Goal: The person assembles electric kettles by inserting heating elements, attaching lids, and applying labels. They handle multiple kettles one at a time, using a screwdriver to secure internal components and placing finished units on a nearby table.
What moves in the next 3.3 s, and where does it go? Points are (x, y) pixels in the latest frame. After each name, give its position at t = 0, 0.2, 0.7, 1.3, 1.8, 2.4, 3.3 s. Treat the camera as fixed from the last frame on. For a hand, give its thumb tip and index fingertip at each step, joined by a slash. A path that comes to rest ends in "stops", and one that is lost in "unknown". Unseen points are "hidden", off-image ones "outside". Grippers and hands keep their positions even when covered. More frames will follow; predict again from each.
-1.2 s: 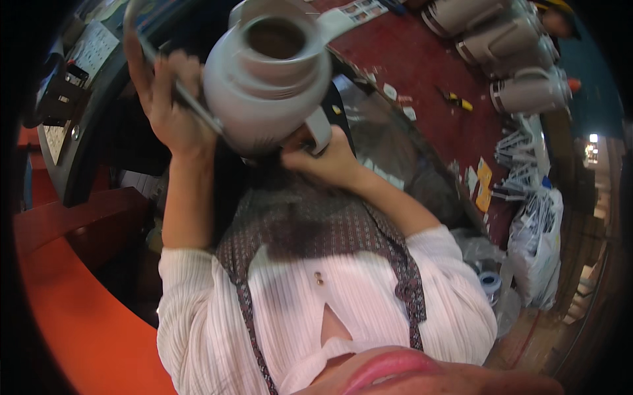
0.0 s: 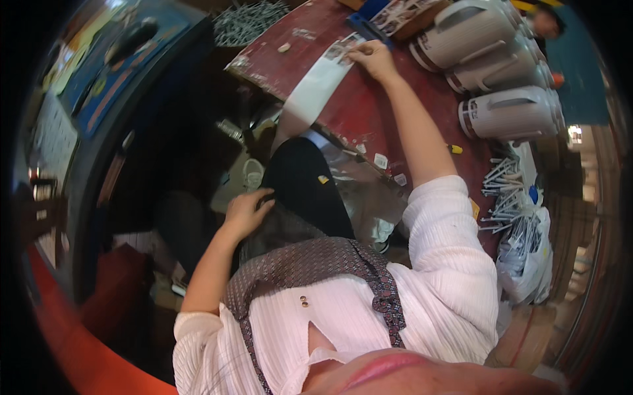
grey open-ended kettle body: hidden hidden hidden (164, 350) (198, 359) (234, 239) (240, 247)
small printed sticker label: hidden hidden hidden hidden hidden (232, 148) (223, 197)
left hand: (273, 202)/(273, 188) (234, 222)/(230, 212) (223, 347)/(218, 351) (175, 342)/(163, 337) (183, 369)/(194, 372) (189, 185)/(188, 177) (210, 201)/(196, 185)
right hand: (350, 57)/(352, 51) (347, 70)/(343, 59) (309, 182)/(299, 180) (246, 224)/(237, 226) (311, 309)/(395, 341) (248, 145)/(246, 118) (237, 190)/(237, 182)

